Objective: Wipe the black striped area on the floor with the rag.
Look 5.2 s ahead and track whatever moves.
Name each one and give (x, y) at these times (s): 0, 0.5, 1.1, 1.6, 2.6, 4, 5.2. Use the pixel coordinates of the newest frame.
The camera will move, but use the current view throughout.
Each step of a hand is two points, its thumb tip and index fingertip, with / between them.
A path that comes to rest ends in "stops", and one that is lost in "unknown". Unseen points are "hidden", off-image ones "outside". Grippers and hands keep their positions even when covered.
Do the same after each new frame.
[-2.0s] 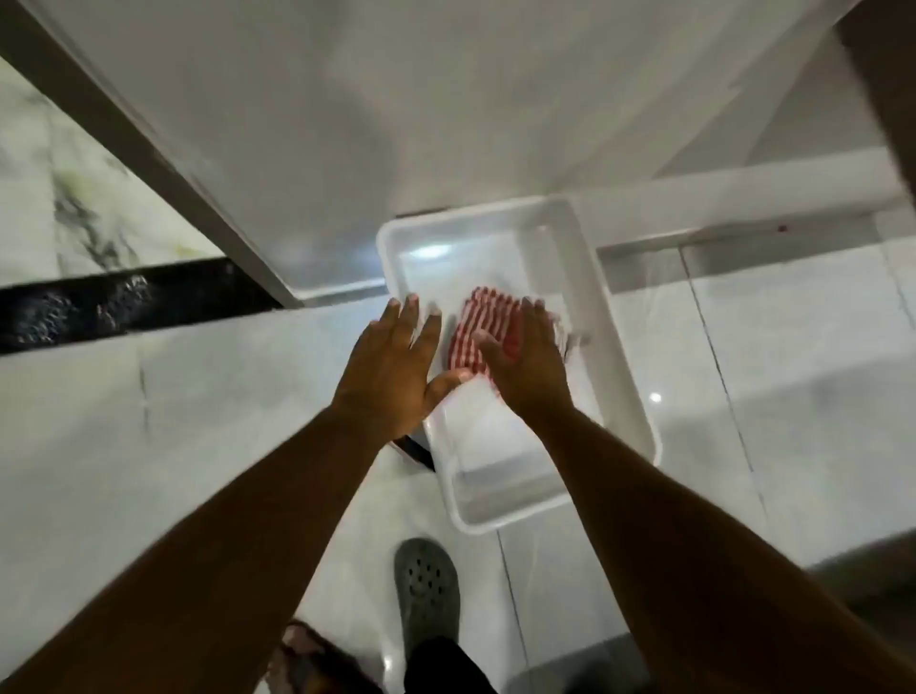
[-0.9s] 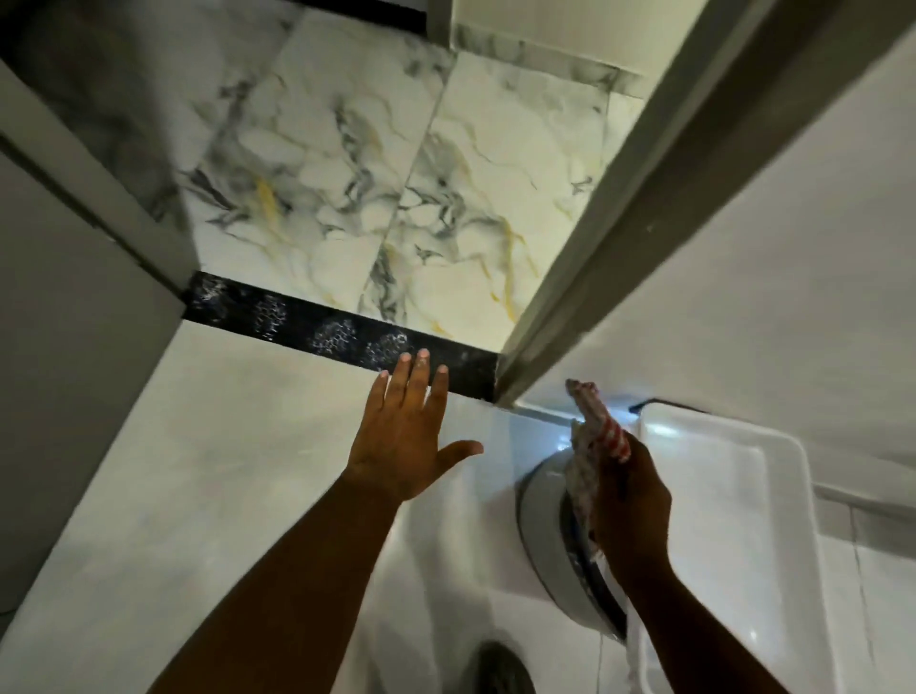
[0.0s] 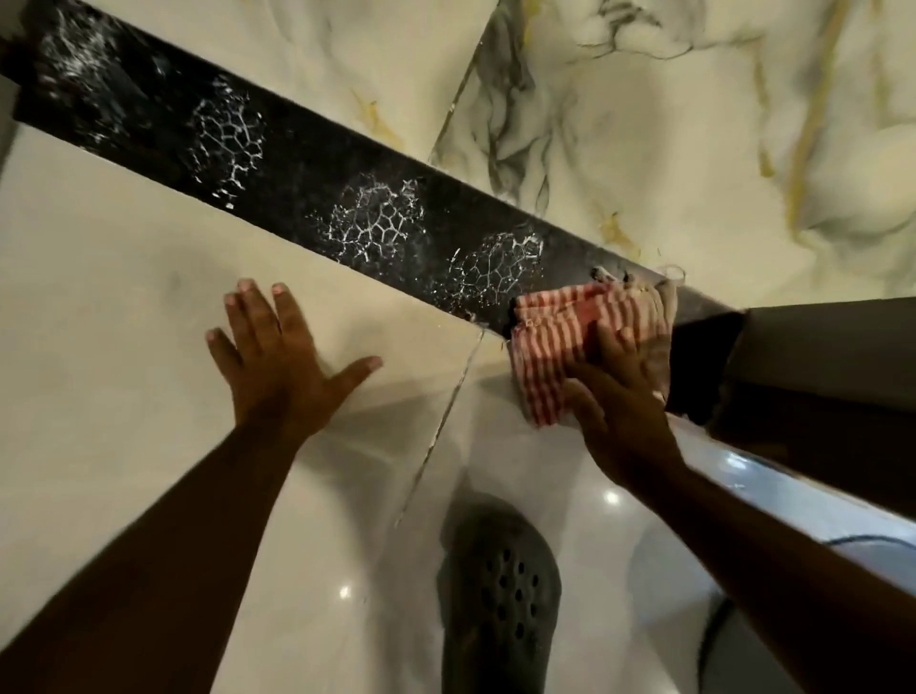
red and white striped rag: (590, 343) (624, 363) (641, 364) (598, 305) (598, 369) (457, 245) (336, 203)
left hand: (377, 358)/(276, 295) (362, 356)/(267, 298) (364, 355)/(273, 294) (367, 360)/(273, 292) (367, 356)/(269, 291) (272, 316)/(167, 276) (263, 305)/(150, 261)
right hand: (566, 386)/(566, 360) (569, 383)/(612, 335) (584, 397)/(609, 346) (541, 306)/(598, 268) (550, 410)/(566, 367) (424, 292)/(433, 237) (300, 250)/(301, 196)

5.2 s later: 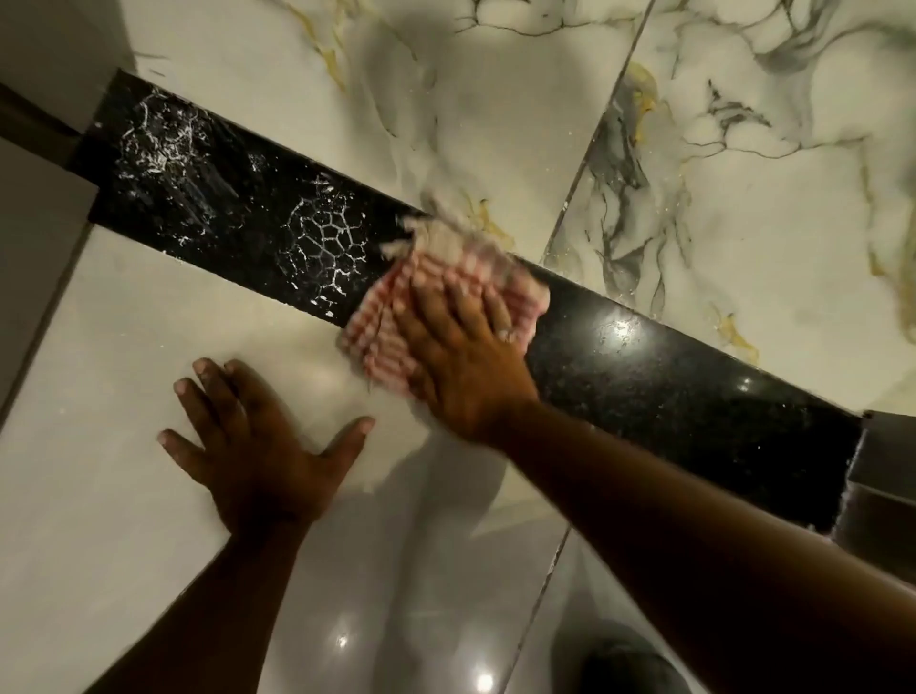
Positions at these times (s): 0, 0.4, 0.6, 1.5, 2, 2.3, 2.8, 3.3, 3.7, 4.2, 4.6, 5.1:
red and white striped rag: (444, 308) (526, 324) (438, 283) (420, 308) (367, 236) (239, 229) (208, 237) (203, 127) (148, 128) (154, 136) (315, 179) (334, 150)
left hand: (359, 418)/(231, 371) (361, 417)/(230, 371) (359, 417)/(230, 371) (356, 415)/(229, 370) (236, 367)/(71, 378) (241, 371)/(77, 369) (235, 369)/(83, 368) (230, 366)/(79, 363) (234, 368)/(83, 365) (235, 367)/(78, 365) stops
right hand: (408, 363)/(404, 300) (476, 369)/(489, 308) (408, 341)/(404, 285) (383, 377)/(387, 314) (328, 292)/(340, 230) (218, 309)/(206, 258) (179, 311)/(171, 253) (174, 193)/(181, 125) (133, 222)/(116, 153) (129, 219)/(119, 147) (292, 252)/(301, 189) (310, 216)/(321, 155)

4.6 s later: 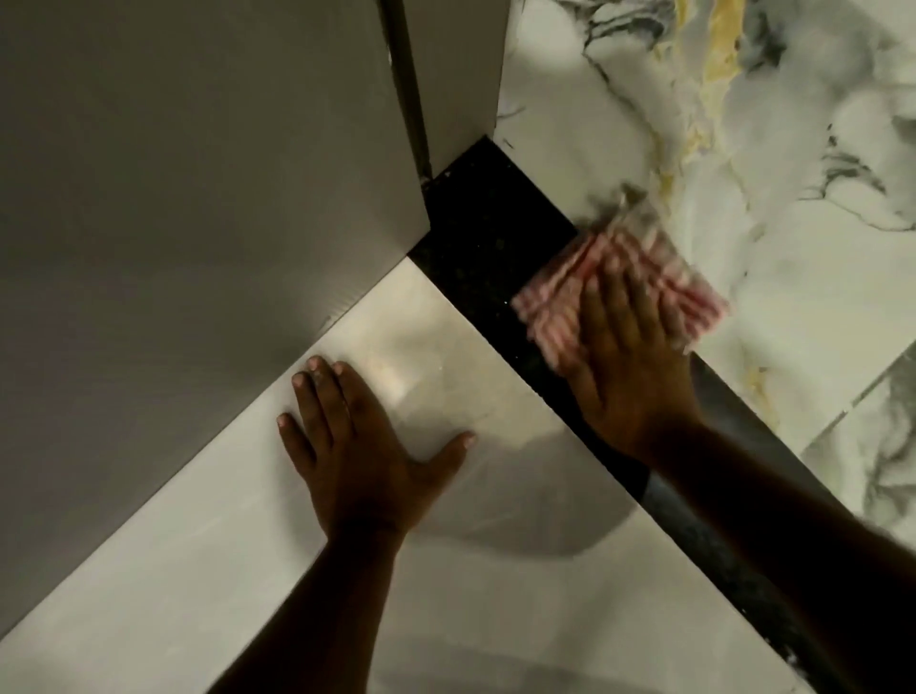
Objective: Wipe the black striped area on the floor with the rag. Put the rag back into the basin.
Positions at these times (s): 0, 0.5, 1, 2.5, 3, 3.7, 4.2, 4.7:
red and white striped rag: (620, 293) (648, 273) (693, 344) (767, 464) (819, 548) outside outside outside
left hand: (467, 434)/(334, 368) (469, 434)/(332, 366) (467, 431)/(330, 369) (559, 560)/(462, 447) (589, 590)/(501, 471) (711, 693)/(628, 550) outside/(631, 545) outside
right hand: (568, 351)/(590, 290) (597, 323)/(621, 266) (644, 389)/(668, 328) (714, 509)/(739, 446) (772, 590)/(799, 525) outside outside outside

